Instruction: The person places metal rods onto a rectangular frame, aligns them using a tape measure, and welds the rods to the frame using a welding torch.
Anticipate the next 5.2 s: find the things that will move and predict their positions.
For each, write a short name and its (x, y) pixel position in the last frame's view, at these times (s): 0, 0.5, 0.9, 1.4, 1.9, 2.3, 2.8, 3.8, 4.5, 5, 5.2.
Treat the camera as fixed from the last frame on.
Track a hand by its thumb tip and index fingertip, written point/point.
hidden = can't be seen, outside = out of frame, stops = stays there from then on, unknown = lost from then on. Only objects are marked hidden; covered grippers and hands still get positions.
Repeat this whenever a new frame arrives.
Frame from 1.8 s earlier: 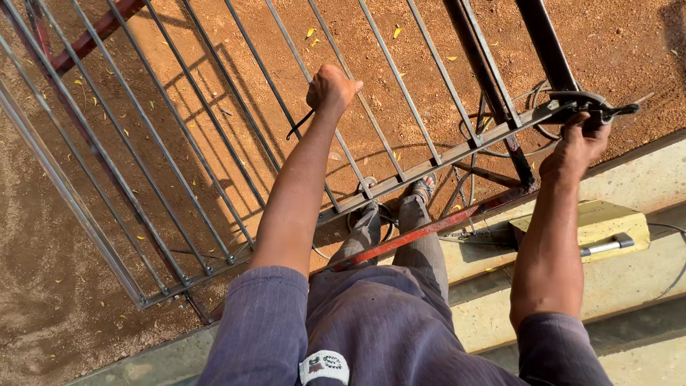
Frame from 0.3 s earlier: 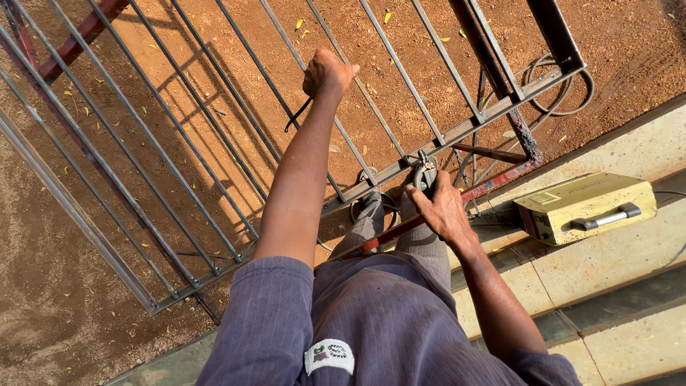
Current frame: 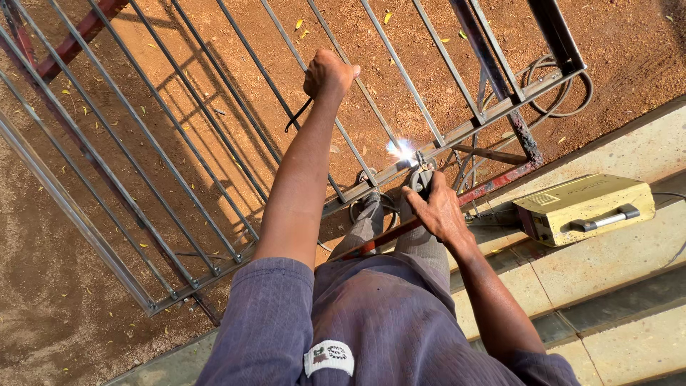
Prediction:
black welding electrode holder: (421, 180) (422, 179) (425, 180) (449, 168) (544, 135) (569, 104) (580, 71) (558, 76) (568, 80) stops
small tape measure with black strap: (313, 81) (313, 81) (316, 80) (316, 81) (311, 88) (304, 89) (297, 94) (308, 88) (355, 200) (279, 212) (270, 208)
left hand: (356, 66)/(337, 68) (357, 66)/(338, 68) (359, 66)/(339, 67) (358, 68)/(339, 69) (350, 77)/(332, 78) (345, 80)/(333, 82) (329, 76)/(317, 80) (338, 76)/(329, 78) (374, 212)/(354, 168) (290, 209)/(285, 208) (278, 204)/(275, 201)
right hand: (407, 188)/(429, 185) (409, 191)/(433, 180) (410, 192)/(439, 173) (428, 180)/(457, 166) (511, 143)/(549, 138) (533, 113)/(579, 104) (548, 63)/(592, 58) (542, 64)/(572, 73) (364, 196)/(362, 189) (371, 156)/(376, 164) (359, 166)/(370, 162)

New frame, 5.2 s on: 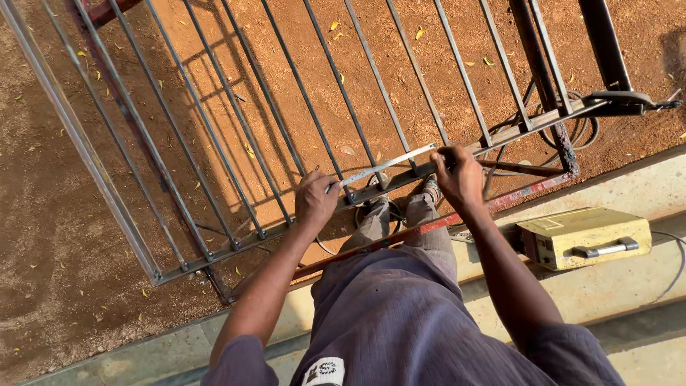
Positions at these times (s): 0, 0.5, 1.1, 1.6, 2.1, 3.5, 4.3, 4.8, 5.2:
black welding electrode holder: (622, 103) (622, 103) (622, 103) (622, 103) (622, 103) (579, 119) (576, 177) (458, 197) (451, 196)
small tape measure with black strap: (328, 189) (335, 182) (336, 180) (336, 179) (335, 181) (327, 135) (348, 96) (359, 98) (361, 95)
left hand: (338, 185)/(334, 182) (347, 178)/(341, 176) (349, 176)/(343, 174) (349, 177)/(343, 176) (347, 177)/(342, 175) (359, 127)/(346, 130) (375, 97)/(371, 89) (379, 97)/(383, 95) (384, 97)/(384, 96)
right hand: (433, 155)/(441, 154) (415, 173)/(424, 168) (415, 172)/(421, 171) (414, 174)/(422, 174) (413, 174)/(421, 173) (563, 107)/(576, 128) (568, 189)/(584, 168) (440, 208)/(472, 180) (433, 209)/(467, 180)

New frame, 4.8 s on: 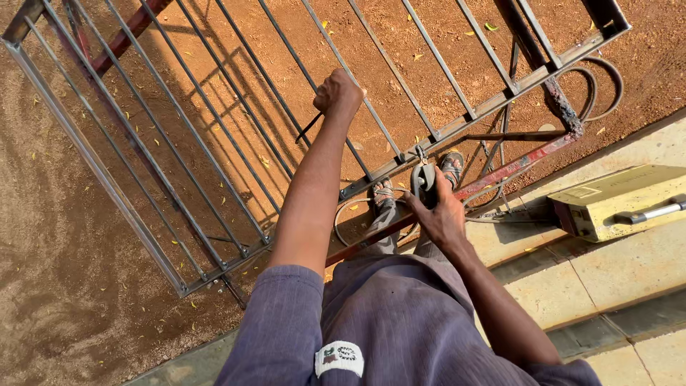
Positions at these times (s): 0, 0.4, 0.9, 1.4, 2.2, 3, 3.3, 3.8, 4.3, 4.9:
black welding electrode holder: (423, 182) (416, 181) (415, 180) (417, 181) (459, 174) (519, 185) (506, 182) stops
small tape measure with black strap: (325, 99) (325, 96) (324, 97) (326, 95) (328, 94) (340, 97) (356, 151) (330, 184) (289, 182) (291, 175)
left hand: (346, 93)/(346, 91) (348, 93)/(347, 93) (351, 91)/(346, 94) (354, 92)/(348, 93) (356, 94)/(350, 91) (365, 93)/(359, 88) (386, 162)/(350, 111) (351, 186)/(339, 176) (299, 179)/(295, 180) (303, 169)/(298, 170)
right hand: (405, 195)/(438, 163) (399, 197)/(433, 163) (398, 198)/(429, 162) (401, 199)/(432, 166) (428, 183)/(467, 165) (496, 170)/(527, 179) (429, 180)/(449, 168) (368, 162)/(376, 163) (361, 165)/(375, 156) (363, 166)/(377, 173)

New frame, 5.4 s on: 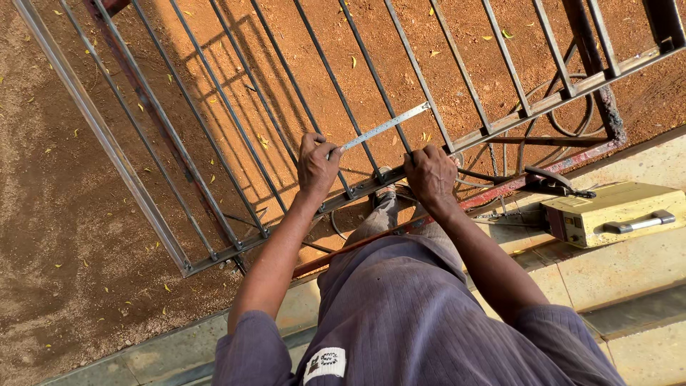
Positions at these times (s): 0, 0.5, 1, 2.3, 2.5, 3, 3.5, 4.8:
black welding electrode holder: (551, 182) (551, 182) (551, 182) (551, 182) (551, 182) (564, 186) (548, 184) (428, 195)
small tape measure with black strap: (328, 154) (303, 164) (302, 163) (301, 142) (337, 118) (357, 101) (345, 103) (339, 107)
left hand: (343, 151)/(337, 152) (316, 161)/(310, 161) (316, 158)/(310, 160) (321, 130)/(310, 127) (376, 105)/(364, 111) (398, 93)/(373, 93) (384, 95)/(362, 94) (380, 97)/(358, 94)
right hand: (407, 157)/(418, 163) (410, 155)/(422, 161) (412, 153)/(424, 160) (418, 155)/(429, 160) (418, 159)/(428, 155) (524, 172)/(545, 183) (526, 165)/(527, 185) (414, 214)/(441, 178)

